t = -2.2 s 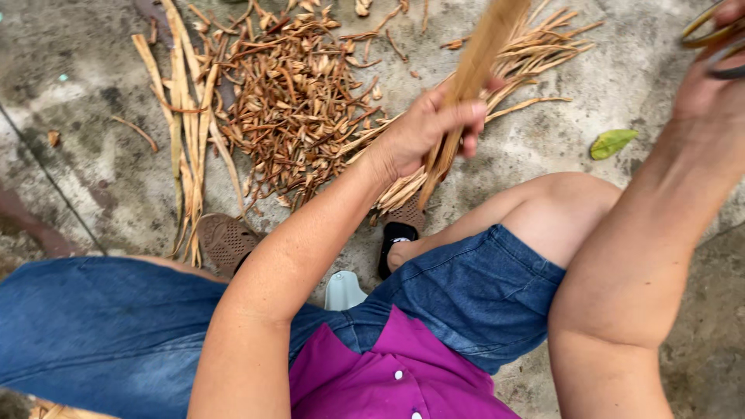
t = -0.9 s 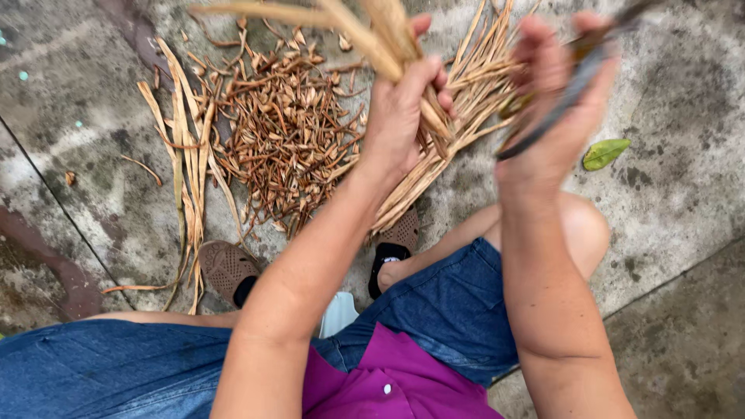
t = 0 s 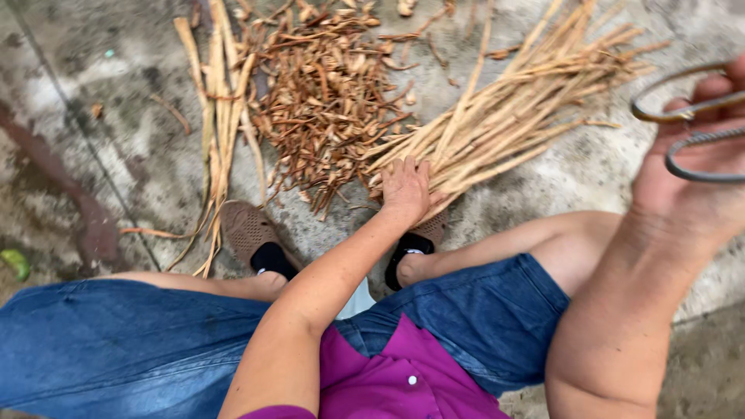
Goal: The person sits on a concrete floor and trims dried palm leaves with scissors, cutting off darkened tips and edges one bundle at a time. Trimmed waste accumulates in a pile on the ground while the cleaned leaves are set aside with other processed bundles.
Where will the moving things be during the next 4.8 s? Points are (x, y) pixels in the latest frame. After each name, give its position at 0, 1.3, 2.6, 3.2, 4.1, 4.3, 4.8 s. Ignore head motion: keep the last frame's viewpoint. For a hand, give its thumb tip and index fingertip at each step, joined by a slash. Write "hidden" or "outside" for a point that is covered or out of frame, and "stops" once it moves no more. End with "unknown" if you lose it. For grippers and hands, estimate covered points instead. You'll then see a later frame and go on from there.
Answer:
metal scissors: (704, 122) (500, 6) (316, 146) (323, 90) (274, 116) (276, 137) (300, 105)
bunch of dark-tipped dried palm leaves: (220, 122) (166, 91) (181, 174) (172, 165) (125, 171) (157, 167) (185, 173)
left hand: (444, 193)/(422, 160) (209, 82)/(208, 76) (211, 114)/(208, 70) (259, 130)/(255, 105) (183, 116)/(170, 97) (229, 128)/(217, 102) (259, 145)/(256, 116)
right hand: outside/(734, 90) (456, 33)/(463, 6) (284, 166)/(281, 135) (289, 137)/(301, 93) (270, 164)/(268, 109) (263, 176)/(260, 120) (274, 153)/(278, 113)

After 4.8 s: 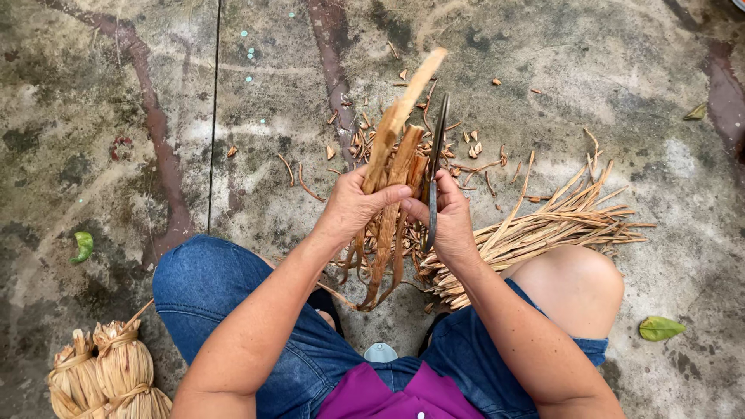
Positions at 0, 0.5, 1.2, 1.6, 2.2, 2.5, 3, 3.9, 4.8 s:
metal scissors: (434, 175) (459, 165) (418, 199) (413, 198) (436, 183) (430, 192) (417, 181) (413, 200) (406, 197)
bunch of dark-tipped dried palm leaves: (388, 180) (387, 182) (372, 177) (373, 179) (381, 182) (381, 184) (378, 184) (367, 182) (357, 176)
left hand: (402, 189)/(402, 173) (403, 198)/(405, 181) (390, 179)/(389, 172) (392, 181)/(390, 176) (397, 184)/(398, 180) (402, 192)/(405, 186) (397, 206)/(406, 182) (384, 179)/(388, 165) (383, 177)/(371, 164)
right hand: (404, 200)/(414, 176) (421, 195)/(441, 160) (395, 226)/(416, 178) (391, 223)/(409, 186) (403, 207)/(419, 178) (402, 209)/(416, 182) (400, 206)/(415, 173) (395, 213)/(406, 181) (389, 223)/(406, 187)

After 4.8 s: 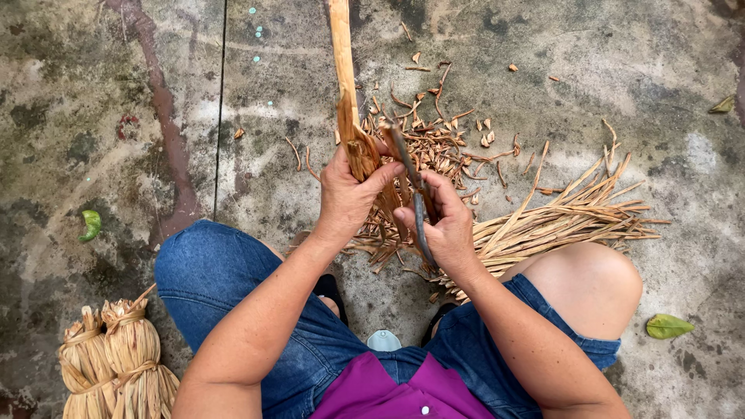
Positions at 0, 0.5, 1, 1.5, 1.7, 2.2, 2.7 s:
metal scissors: (416, 186) (419, 188) (422, 187) (439, 176) (435, 175) (420, 181) (400, 187)
bunch of dark-tipped dried palm leaves: (367, 163) (369, 165) (372, 167) (378, 170) (385, 170) (378, 164) (366, 157)
left hand: (394, 165)/(381, 151) (391, 168)/(389, 153) (393, 169)/(393, 158) (396, 169)/(399, 157) (406, 173)/(409, 160) (398, 159)/(405, 153) (390, 150)/(392, 153)
right hand: (397, 212)/(416, 175) (395, 218)/(422, 169) (396, 215)/(424, 168) (407, 200)/(424, 170) (408, 197)/(425, 164) (399, 202)/(419, 169) (388, 210)/(404, 178)

